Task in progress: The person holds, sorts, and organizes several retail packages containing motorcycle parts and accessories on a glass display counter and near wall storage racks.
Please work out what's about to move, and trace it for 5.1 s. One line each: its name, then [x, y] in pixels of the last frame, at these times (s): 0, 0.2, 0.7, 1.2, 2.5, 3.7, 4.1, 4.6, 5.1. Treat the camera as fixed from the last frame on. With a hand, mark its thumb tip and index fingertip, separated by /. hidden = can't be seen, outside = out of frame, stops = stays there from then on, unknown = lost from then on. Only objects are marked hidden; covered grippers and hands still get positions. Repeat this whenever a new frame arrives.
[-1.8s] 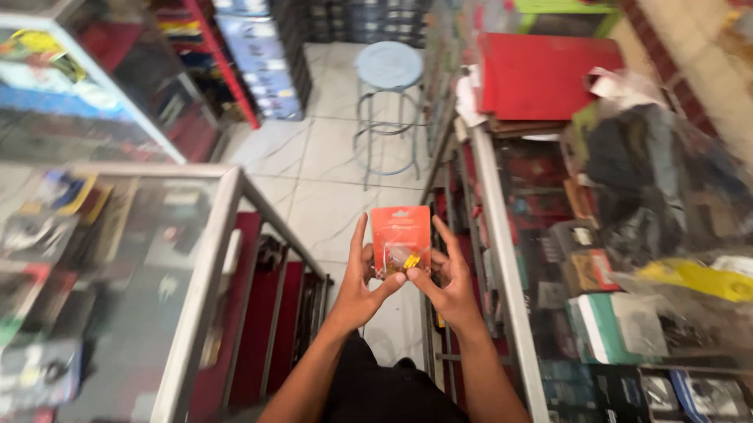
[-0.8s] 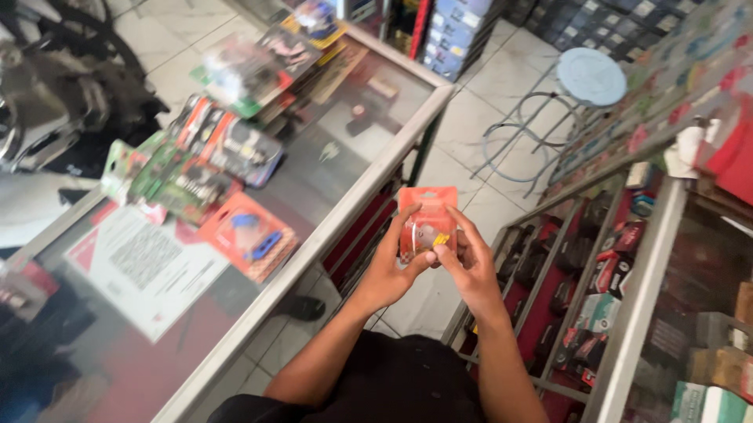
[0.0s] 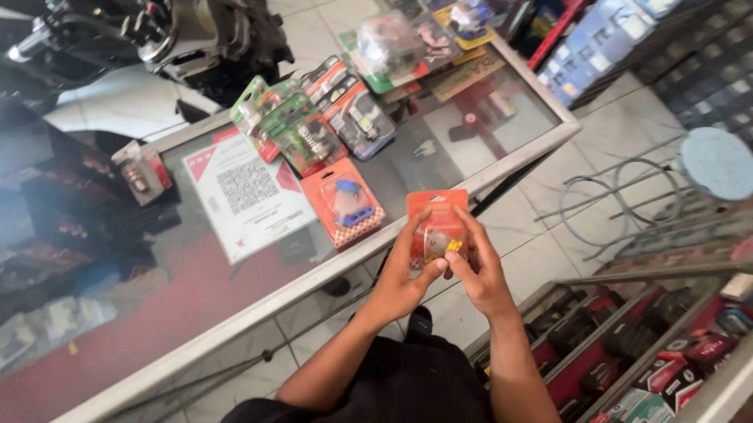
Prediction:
orange blister pack with yellow part: [438, 228] [435, 220] [422, 209] [403, 185] [379, 187] [381, 185] stops
left hand: [445, 262]/[426, 211] [447, 253]/[426, 202] [448, 237]/[409, 190] [442, 243]/[395, 203] [437, 251]/[397, 218] [424, 255]/[399, 223] [419, 264]/[404, 233] [450, 279]/[453, 247] [525, 326]/[542, 294]
right hand: [450, 255]/[457, 210] [450, 251]/[454, 197] [438, 237]/[440, 183] [417, 223]/[422, 166] [396, 216]/[393, 163] [397, 214]/[401, 170] [403, 224]/[411, 182] [449, 268]/[465, 234] [537, 318]/[558, 296]

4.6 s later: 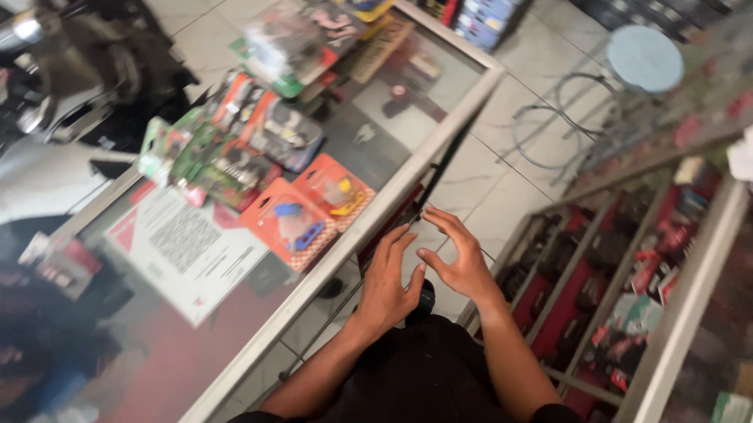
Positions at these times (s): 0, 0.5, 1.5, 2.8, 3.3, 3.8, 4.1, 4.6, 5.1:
left hand: [422, 266]/[413, 233] [507, 286]/[513, 249] outside outside outside outside outside outside outside
right hand: [418, 253]/[422, 214] [516, 275]/[529, 245] outside outside outside outside outside outside outside

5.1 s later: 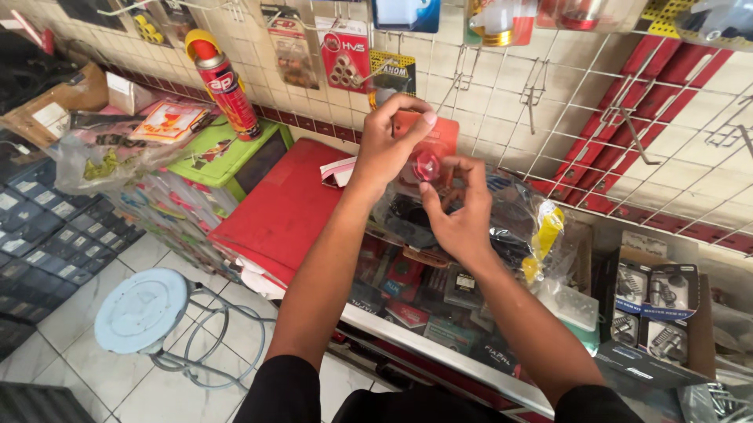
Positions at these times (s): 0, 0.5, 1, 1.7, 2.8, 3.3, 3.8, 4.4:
orange blister pack with red part: [424, 153] [412, 203] [350, 348] outside outside outside outside hidden
left hand: [433, 117]/[430, 112] [402, 219]/[401, 180] [342, 375]/[342, 340] outside outside outside outside unknown
right hand: [424, 183]/[445, 159] [416, 237]/[436, 213] [357, 380]/[363, 339] outside/[378, 422] outside outside outside unknown

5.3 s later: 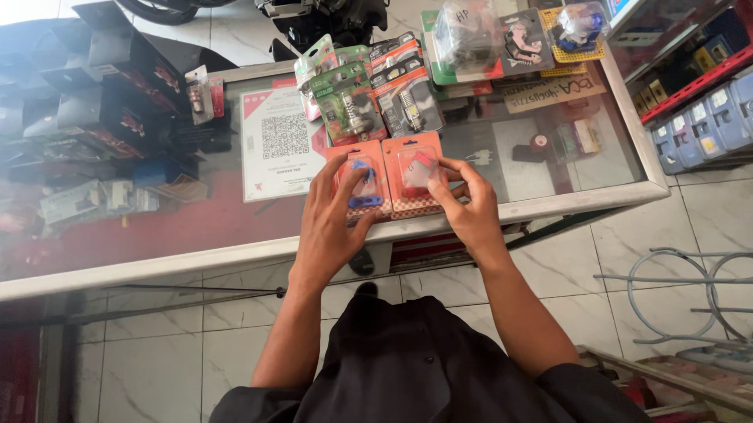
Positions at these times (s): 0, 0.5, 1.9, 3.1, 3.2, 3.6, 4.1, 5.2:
orange blister pack with red part: [415, 173] [415, 175] [415, 172] [448, 174] [448, 174] [448, 174] hidden hidden
orange blister pack with blue part: [359, 181] [361, 183] [363, 182] [387, 182] [387, 182] [387, 182] hidden hidden
left hand: [377, 216]/[364, 171] [366, 229]/[357, 133] [364, 227]/[361, 137] [474, 275]/[487, 261] [503, 303]/[518, 290] [571, 369]/[600, 357] outside outside
right hand: [431, 184]/[436, 160] [425, 187]/[436, 158] [415, 201]/[435, 157] [505, 253]/[543, 228] [524, 277]/[563, 257] [607, 379]/[645, 375] outside outside

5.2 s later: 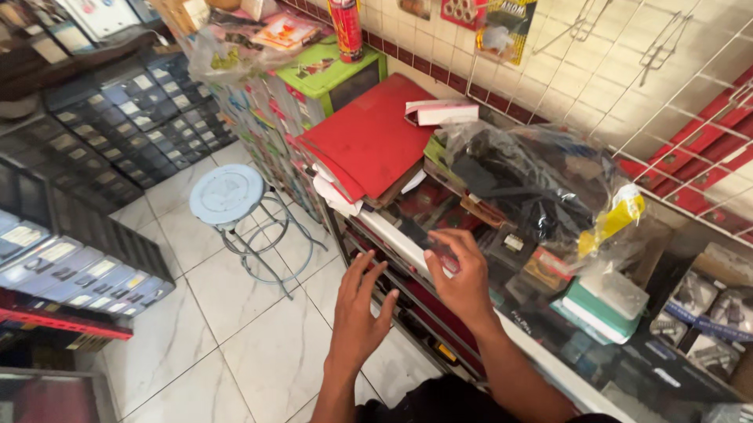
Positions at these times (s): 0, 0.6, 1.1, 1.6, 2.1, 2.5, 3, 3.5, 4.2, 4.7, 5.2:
yellow and black ANOM blister pack: [505, 29] [505, 29] [505, 29] [505, 29] [528, 21] [507, 36] [490, 46] [412, 106] [333, 197] [302, 265] [278, 343]
left hand: [395, 295]/[384, 265] [370, 221]/[367, 200] [404, 97]/[406, 88] outside outside outside outside [366, 81]/[374, 54] [297, 191]/[297, 174] [258, 301]/[237, 272] outside/[182, 418]
right hand: [429, 253]/[433, 235] [430, 168]/[436, 153] [457, 64]/[466, 44] [468, 37]/outside [474, 20]/outside [450, 26]/outside [418, 36]/outside [361, 94]/[404, 47] [304, 189]/[312, 160] [268, 293]/[265, 256] outside/[229, 369]

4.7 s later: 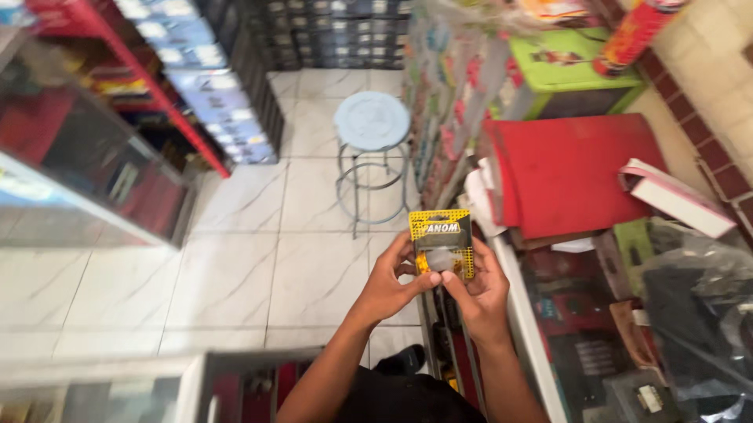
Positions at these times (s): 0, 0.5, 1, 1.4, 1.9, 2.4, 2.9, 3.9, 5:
yellow and black ANOM blister pack: [442, 244] [341, 374] outside outside outside outside outside outside outside
left hand: [439, 278]/[428, 230] [359, 398]/[317, 331] outside outside outside outside outside outside outside
right hand: [446, 273]/[462, 235] [361, 389]/[382, 323] outside/[279, 390] outside outside outside outside outside outside

